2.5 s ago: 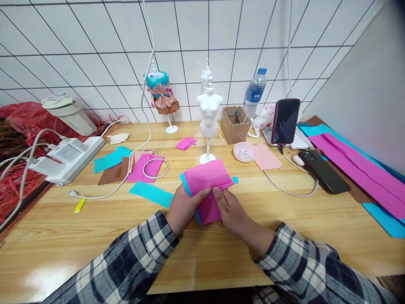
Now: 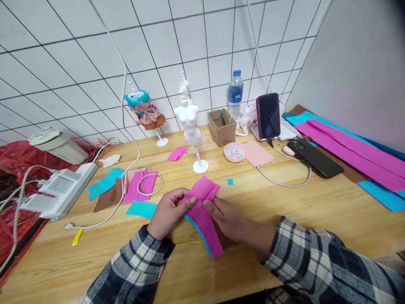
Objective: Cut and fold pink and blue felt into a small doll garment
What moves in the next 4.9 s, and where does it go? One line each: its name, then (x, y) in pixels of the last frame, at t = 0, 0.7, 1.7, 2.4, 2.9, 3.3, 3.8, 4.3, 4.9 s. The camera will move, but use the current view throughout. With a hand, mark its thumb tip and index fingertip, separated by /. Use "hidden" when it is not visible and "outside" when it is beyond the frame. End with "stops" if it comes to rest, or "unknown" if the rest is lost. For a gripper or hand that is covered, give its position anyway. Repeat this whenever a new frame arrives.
layered pink and blue felt piece: (203, 213) (204, 215) (208, 224) (208, 226) (210, 230) (210, 233) (208, 233) (196, 207) (197, 201)
small pink felt offcut: hidden hidden hidden hidden hidden (212, 191) (213, 189) (210, 178) (210, 178)
small black thread snips: hidden (202, 200) hidden (203, 201) (204, 201) (204, 200) (204, 196) (212, 187) (220, 190)
left hand: (199, 200)/(197, 200) (197, 199)/(198, 199) (204, 206)/(198, 208) (203, 204)/(202, 208) (203, 204)/(199, 216) (206, 204)/(201, 216) (205, 201)/(203, 213) (185, 183)/(187, 188) (181, 182)/(185, 187)
right hand: (204, 202)/(195, 204) (204, 200)/(197, 206) (204, 202)/(199, 207) (204, 201)/(199, 208) (204, 201)/(198, 207) (205, 200)/(200, 206) (207, 196)/(207, 211) (216, 182)/(208, 192) (213, 193)/(212, 195)

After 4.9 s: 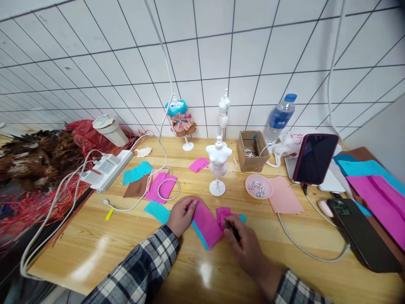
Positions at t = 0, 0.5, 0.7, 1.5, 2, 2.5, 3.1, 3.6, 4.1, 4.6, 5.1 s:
layered pink and blue felt piece: (206, 225) (201, 204) (198, 203) (200, 228) (210, 252) (197, 239) stops
small black thread snips: (231, 228) (236, 217) (236, 218) (230, 229) (233, 244) (231, 219) (218, 224) (217, 226) (219, 227) (221, 219) (229, 225)
left hand: (197, 200)/(198, 204) (185, 196)/(189, 194) (180, 198)/(185, 194) (180, 219)/(182, 208) (220, 259)/(222, 251) (212, 226)/(212, 229) (210, 223)/(211, 223) (213, 227)/(214, 228) (215, 227)/(215, 228) (211, 222)/(212, 221) (212, 223)/(211, 220)
right hand: (224, 230)/(222, 228) (231, 214)/(228, 212) (230, 215)/(227, 211) (217, 234)/(218, 229) (219, 252)/(219, 233) (229, 222)/(224, 218) (222, 225)/(221, 228) (220, 227)/(221, 233) (221, 226)/(224, 234) (224, 218)/(222, 225) (228, 217)/(223, 221)

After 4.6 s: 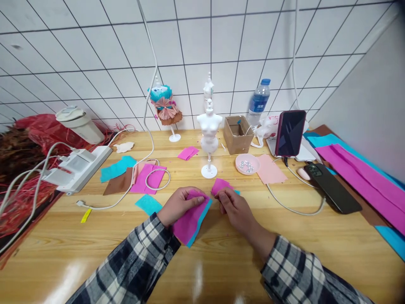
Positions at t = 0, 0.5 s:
small black thread snips: (215, 197) (224, 201)

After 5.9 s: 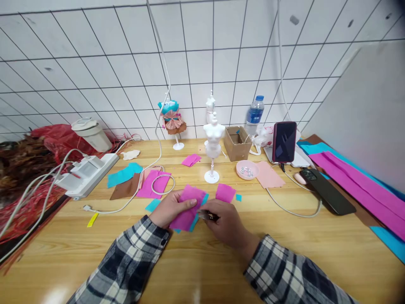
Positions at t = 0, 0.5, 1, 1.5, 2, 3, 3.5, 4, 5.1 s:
layered pink and blue felt piece: (189, 209) (190, 218) (191, 222) (190, 225) (191, 227) stops
small black thread snips: (209, 215) (223, 197) (209, 202) (208, 204) (207, 205) (207, 206) stops
left hand: (198, 201)/(198, 201) (201, 200)/(201, 201) (202, 202)/(202, 203) (202, 202)/(202, 205) (204, 203)/(202, 207) (206, 207)/(204, 210) (205, 206)/(203, 210) (206, 206)/(204, 210) (207, 209)/(205, 211)
right hand: (205, 216)/(199, 215) (220, 202)/(216, 200) (213, 203)/(214, 212) (211, 206)/(213, 212) (209, 207)/(213, 214) (209, 208)/(214, 215) (209, 208)/(214, 215) stops

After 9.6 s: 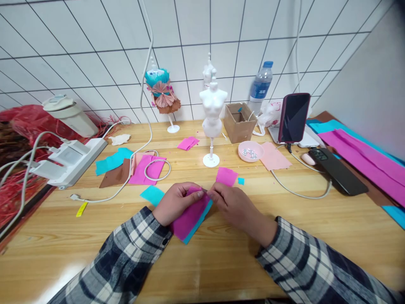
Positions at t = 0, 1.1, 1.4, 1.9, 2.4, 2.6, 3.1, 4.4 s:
layered pink and blue felt piece: (191, 216) (191, 217) (191, 215) (194, 220) (165, 176) (156, 167) (161, 176) (167, 178)
small pink felt offcut: (227, 177) (227, 177) (227, 177) (227, 177) (236, 164) stops
small black thread snips: (206, 191) (207, 192) (211, 188) (219, 192) (241, 172) (228, 186) (246, 173) (237, 174)
left hand: (207, 193)/(205, 198) (207, 194)/(207, 199) (207, 192)/(208, 194) (208, 197)/(206, 175) (171, 166)/(162, 151) (155, 162)/(148, 147) (166, 164)/(161, 160) (169, 168)/(167, 156)
right hand: (208, 193)/(213, 201) (210, 191)/(216, 200) (213, 186)/(217, 197) (210, 197)/(213, 200) (235, 173)/(235, 167) (220, 188)/(216, 194) (218, 186)/(212, 176) (230, 206)/(229, 212)

